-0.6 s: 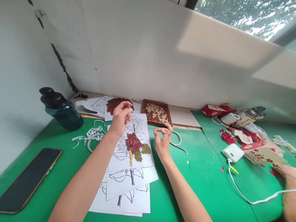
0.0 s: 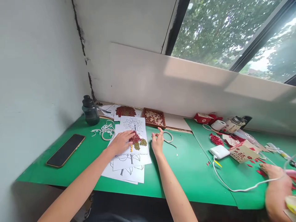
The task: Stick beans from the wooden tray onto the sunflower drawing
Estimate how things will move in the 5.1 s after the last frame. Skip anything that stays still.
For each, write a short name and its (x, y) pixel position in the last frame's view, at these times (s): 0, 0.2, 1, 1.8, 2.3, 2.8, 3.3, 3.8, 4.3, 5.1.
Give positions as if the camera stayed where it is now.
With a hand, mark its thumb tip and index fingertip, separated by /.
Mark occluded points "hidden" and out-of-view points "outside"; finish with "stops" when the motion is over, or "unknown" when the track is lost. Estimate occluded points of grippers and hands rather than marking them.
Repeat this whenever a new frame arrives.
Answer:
left hand: (131, 140)/(135, 133) (134, 144)/(137, 136) (135, 143)/(139, 137) (135, 143)/(138, 137) (134, 140)/(137, 130) (133, 138)/(137, 137) (136, 144)/(140, 140) (137, 144)/(140, 142) (137, 144)/(140, 142) (136, 144)/(140, 137)
right hand: (154, 133)/(158, 127) (151, 133)/(157, 126) (141, 139)/(144, 127) (148, 134)/(149, 127) (144, 138)/(140, 131) (152, 133)/(152, 127) (145, 137)/(142, 134) (142, 140)/(139, 135) (141, 139)/(139, 135) (142, 141)/(137, 142)

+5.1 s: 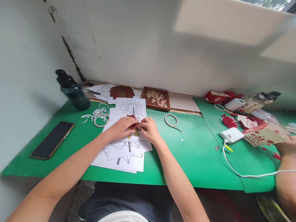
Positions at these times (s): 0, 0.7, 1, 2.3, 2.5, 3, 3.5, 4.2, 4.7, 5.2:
right hand: (142, 127)/(136, 128) (142, 127)/(136, 129) (142, 127)/(136, 128) (143, 125)/(138, 126) (155, 120)/(149, 116) (153, 121)/(149, 116) (152, 121)/(147, 117) (152, 121)/(149, 114) (153, 114)/(151, 108) (153, 102)/(151, 104)

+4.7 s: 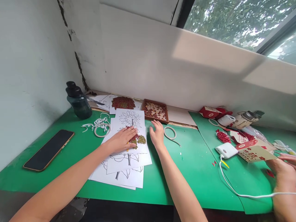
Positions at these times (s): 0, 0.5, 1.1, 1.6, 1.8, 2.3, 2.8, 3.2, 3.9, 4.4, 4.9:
left hand: (136, 144)/(139, 131) (135, 143)/(138, 135) (132, 137)/(136, 136) (124, 128)/(127, 122) (127, 131)/(132, 126) (119, 124)/(124, 120) (125, 127)/(128, 126) (128, 130)/(131, 132) (135, 142)/(138, 142) (132, 140)/(137, 140) (133, 143)/(136, 144)
right hand: (152, 126)/(151, 120) (152, 114)/(150, 115) (152, 123)/(151, 126) (141, 136)/(144, 140) (138, 139)/(140, 142) (140, 137)/(141, 140) (142, 136)/(140, 138) (144, 135)/(142, 137) stops

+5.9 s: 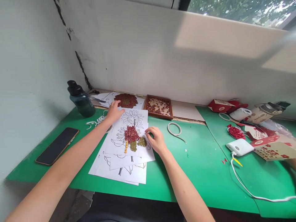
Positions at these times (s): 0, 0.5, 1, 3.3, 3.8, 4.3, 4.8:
sunflower drawing partly covered with beans: (131, 133) (131, 133) (131, 133) (131, 133) (130, 137) (131, 141) (132, 140)
sheet with red and green bean mosaic: (126, 101) (126, 101) (132, 100) (130, 99) (129, 96) (131, 97) (131, 95)
white sheet with black outline drawing: (106, 99) (106, 99) (106, 99) (109, 93) (108, 93) (113, 90) (114, 90)
left hand: (125, 112)/(123, 104) (123, 98)/(118, 95) (128, 97)/(124, 91) (120, 96)/(121, 97) (123, 97)/(122, 96) (125, 100)/(123, 93) (129, 109)/(130, 97)
right hand: (148, 133)/(145, 134) (148, 133)/(145, 134) (149, 133)/(146, 134) (142, 136)/(140, 130) (138, 145)/(135, 137) stops

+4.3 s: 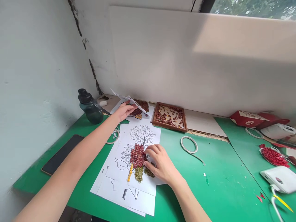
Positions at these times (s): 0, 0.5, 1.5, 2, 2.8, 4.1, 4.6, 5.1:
white sheet with black outline drawing: (121, 98) (123, 98) (118, 99) (117, 103) (116, 107) stops
left hand: (134, 109)/(132, 101) (137, 118)/(138, 106) (127, 118)/(134, 113) (131, 112)/(130, 115) (129, 126)/(133, 123) (143, 156)/(146, 153) (141, 153)/(141, 154) (141, 153)/(143, 152)
right hand: (145, 161)/(143, 155) (146, 160)/(143, 154) (144, 161)/(142, 153) (145, 160)/(142, 153) (150, 155)/(144, 152) (172, 143)/(172, 134) (170, 142)/(170, 134) (166, 142)/(167, 134)

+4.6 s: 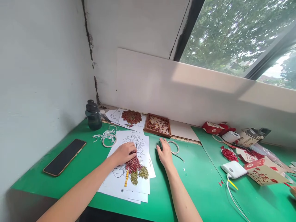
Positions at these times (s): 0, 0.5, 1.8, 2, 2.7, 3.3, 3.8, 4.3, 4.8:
small red bean: hidden hidden hidden (162, 121) (142, 150) (139, 152) (137, 154) (136, 155) (135, 156)
left hand: (135, 153)/(136, 154) (136, 153)/(137, 153) (131, 146)/(133, 148) (131, 147)/(134, 148) (138, 151)/(141, 149) (137, 151)/(137, 153) (132, 149)/(131, 151) stops
right hand: (158, 146)/(158, 139) (155, 145)/(156, 139) (159, 124)/(158, 125) (162, 118)/(163, 121) (142, 147)/(143, 148) (138, 152)/(139, 153) (141, 155)/(135, 155) (143, 157)/(134, 157) (143, 158)/(133, 158)

